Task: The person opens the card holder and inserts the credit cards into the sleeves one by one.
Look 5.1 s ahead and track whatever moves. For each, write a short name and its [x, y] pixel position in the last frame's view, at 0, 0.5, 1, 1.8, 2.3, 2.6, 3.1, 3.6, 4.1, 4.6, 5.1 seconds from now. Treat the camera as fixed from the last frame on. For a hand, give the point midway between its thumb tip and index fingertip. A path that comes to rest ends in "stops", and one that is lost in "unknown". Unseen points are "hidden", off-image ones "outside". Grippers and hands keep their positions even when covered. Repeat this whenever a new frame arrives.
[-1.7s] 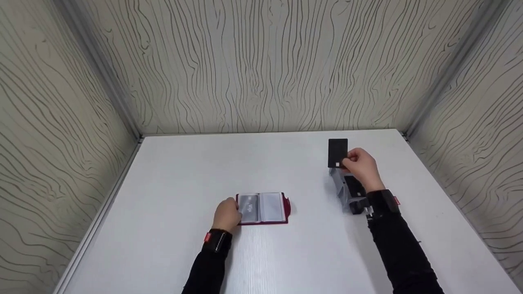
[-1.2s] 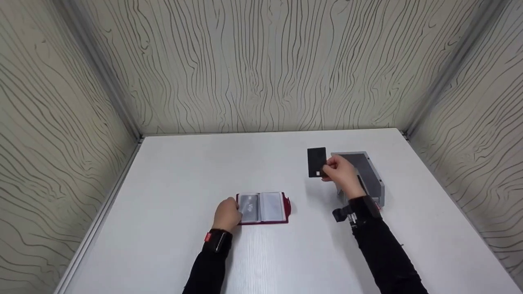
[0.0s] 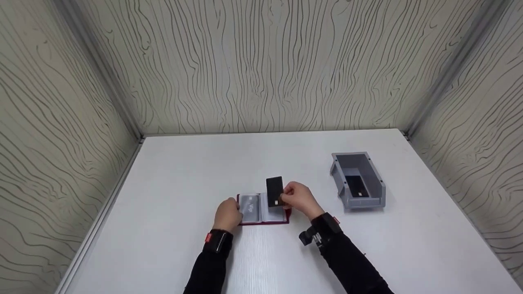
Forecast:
black credit card: [275, 192] [268, 199] [265, 204] [264, 206] [257, 207] [254, 207] stops
right hand: [290, 203] [282, 210] [280, 213] [278, 216] [272, 217] [270, 217] [266, 218] [275, 207] [282, 200] [283, 203] [282, 206]

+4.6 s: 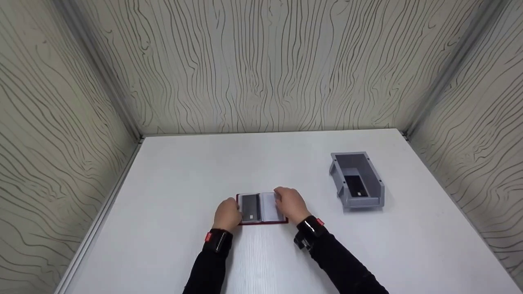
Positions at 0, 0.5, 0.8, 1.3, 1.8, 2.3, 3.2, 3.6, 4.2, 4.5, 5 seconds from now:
right hand: [282, 203] [281, 206] [280, 207] [278, 206] [274, 207] [267, 210] [261, 214] [261, 215] [262, 215] [262, 214] [269, 206]

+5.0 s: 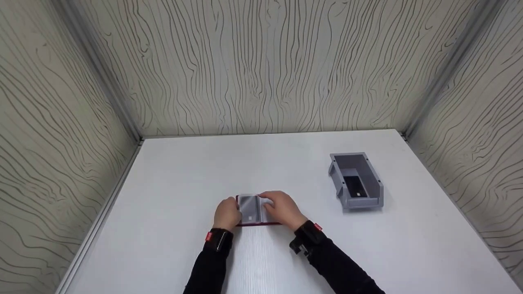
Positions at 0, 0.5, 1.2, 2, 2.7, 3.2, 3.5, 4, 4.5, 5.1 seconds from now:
black credit card: [355, 186] [355, 186] [353, 185] [351, 185] [351, 185] [350, 187] [350, 187] [350, 186] [348, 183] [350, 176]
right hand: [268, 207] [289, 195] [342, 176] [359, 190] [357, 193] [357, 189] [357, 189] [358, 187] [355, 187] [363, 178]

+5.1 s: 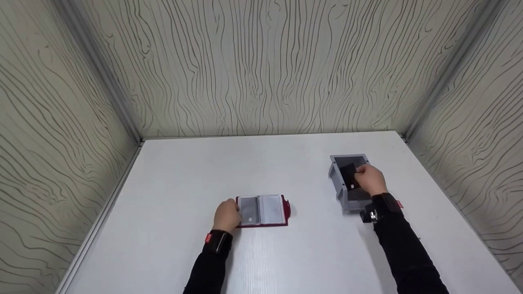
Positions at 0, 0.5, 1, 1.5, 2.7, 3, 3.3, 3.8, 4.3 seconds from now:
black credit card: [350, 177] [352, 166] [333, 168] [314, 174] [267, 200] [266, 202] [266, 202] [265, 205] [260, 208]
right hand: [363, 180] [366, 169] [347, 173] [328, 180] [280, 206] [280, 207] [280, 207] [279, 210] [274, 214]

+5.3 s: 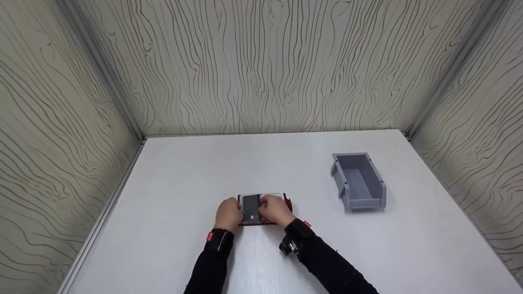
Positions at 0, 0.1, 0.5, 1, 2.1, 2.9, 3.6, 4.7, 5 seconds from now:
right hand: [268, 215] [267, 215] [272, 208] [285, 199] [294, 206] [301, 209] stops

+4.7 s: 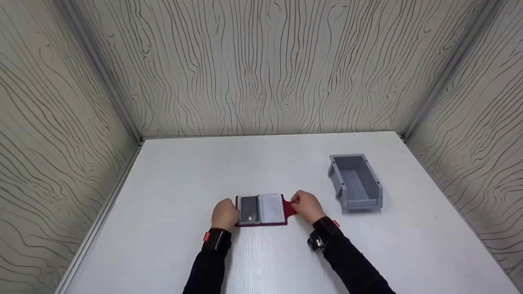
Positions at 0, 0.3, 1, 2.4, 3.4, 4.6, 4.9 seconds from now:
red card holder: [261, 210] [262, 210] [264, 208] [273, 207] stops
left hand: [241, 218] [242, 218] [250, 208] [273, 222] stops
right hand: [299, 210] [299, 210] [299, 211] [299, 210] [301, 215] [289, 213] [287, 214]

